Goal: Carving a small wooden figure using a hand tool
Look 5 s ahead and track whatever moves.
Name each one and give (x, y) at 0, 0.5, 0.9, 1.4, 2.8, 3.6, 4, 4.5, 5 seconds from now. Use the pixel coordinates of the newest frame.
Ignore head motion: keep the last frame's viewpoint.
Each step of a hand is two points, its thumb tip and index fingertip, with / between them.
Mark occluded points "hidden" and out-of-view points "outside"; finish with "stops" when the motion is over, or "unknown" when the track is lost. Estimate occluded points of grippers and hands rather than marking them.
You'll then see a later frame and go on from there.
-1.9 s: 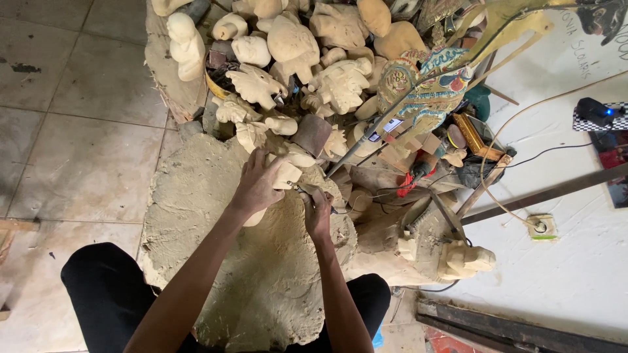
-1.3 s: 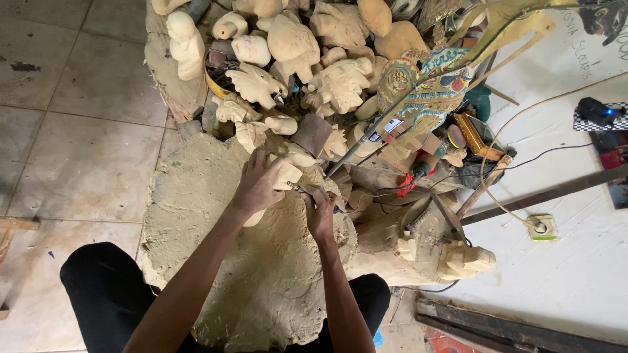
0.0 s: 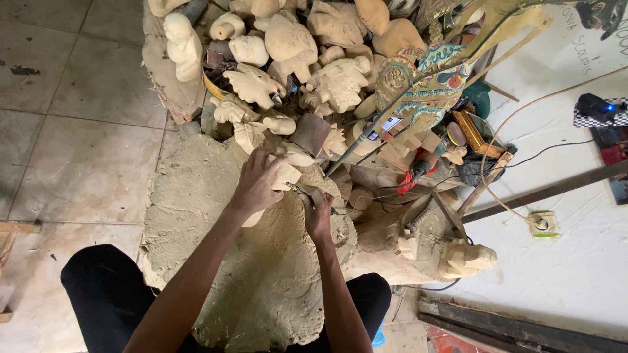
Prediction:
left hand: (276, 188)/(286, 160) (277, 189)/(285, 160) (277, 189)/(287, 161) (278, 190)/(287, 161) (276, 190)/(287, 163) (288, 185)/(289, 163) stops

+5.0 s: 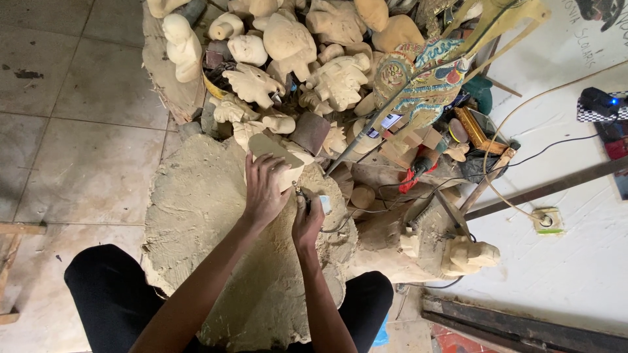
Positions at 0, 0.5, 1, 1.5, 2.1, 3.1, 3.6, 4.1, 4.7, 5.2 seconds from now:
black corded rotary carving tool: (306, 203) (307, 203) (308, 201) (307, 200) (306, 201) (305, 204) (304, 203) (310, 201) (323, 193) (322, 191)
right hand: (299, 196)/(300, 191) (301, 197)/(301, 192) (303, 195)/(303, 190) (301, 194)/(302, 190) (298, 196)/(300, 190) (296, 196)/(298, 192) (297, 196)/(298, 190) (303, 193)/(304, 187) (307, 185)/(310, 189) (307, 186)/(309, 185)

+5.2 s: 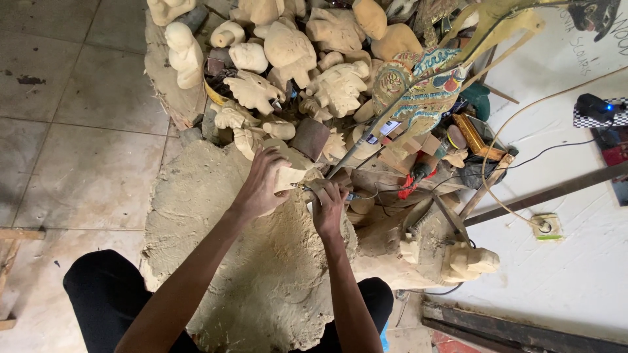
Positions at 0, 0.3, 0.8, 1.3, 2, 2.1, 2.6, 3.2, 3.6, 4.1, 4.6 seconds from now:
black corded rotary carving tool: (320, 194) (320, 194) (320, 193) (320, 193) (315, 194) (314, 193) (312, 196) (311, 200) (308, 201) (313, 199) (298, 198)

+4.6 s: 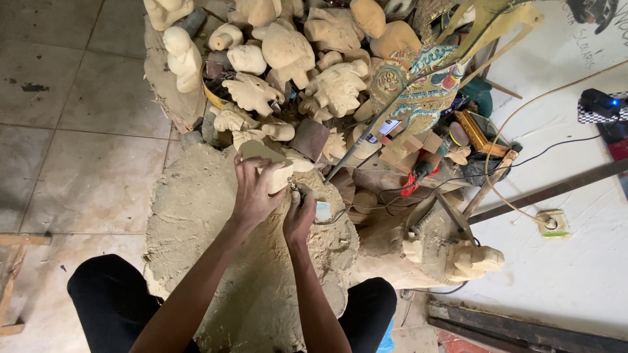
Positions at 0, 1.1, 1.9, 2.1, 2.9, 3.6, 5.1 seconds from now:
pale wooden figure block: (274, 173) (271, 174) (262, 189) (264, 192) (264, 193) (266, 194) (259, 182)
black corded rotary carving tool: (297, 199) (302, 196) (302, 203) (301, 203) (293, 204) (293, 204) (287, 225)
left hand: (283, 186)/(284, 164) (280, 188)/(279, 162) (283, 161)/(285, 161) (285, 163)/(285, 161) (280, 163)/(275, 167) (278, 162)/(273, 166) (283, 158)/(270, 160)
right hand: (295, 190)/(295, 186) (297, 186)/(298, 181) (300, 194)/(296, 192) (298, 195)/(295, 192) (291, 192)/(286, 196) stops

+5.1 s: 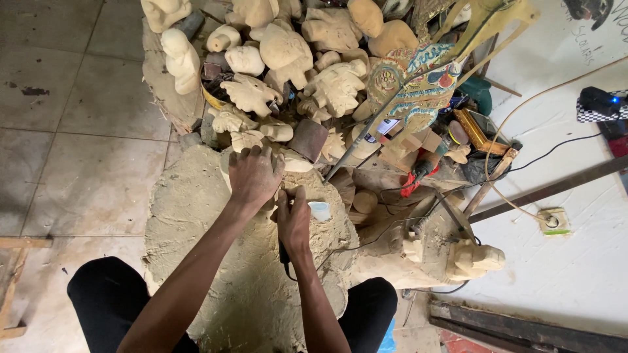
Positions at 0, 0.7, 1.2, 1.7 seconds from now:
pale wooden figure block: (257, 181) (265, 199) stops
black corded rotary carving tool: (286, 224) (301, 204) (297, 205) (307, 203)
left hand: (280, 157)/(268, 159) (288, 166)/(282, 165) stops
right hand: (283, 190)/(283, 197) (295, 195)/(297, 193) (292, 197)/(292, 193) (302, 194)/(303, 194)

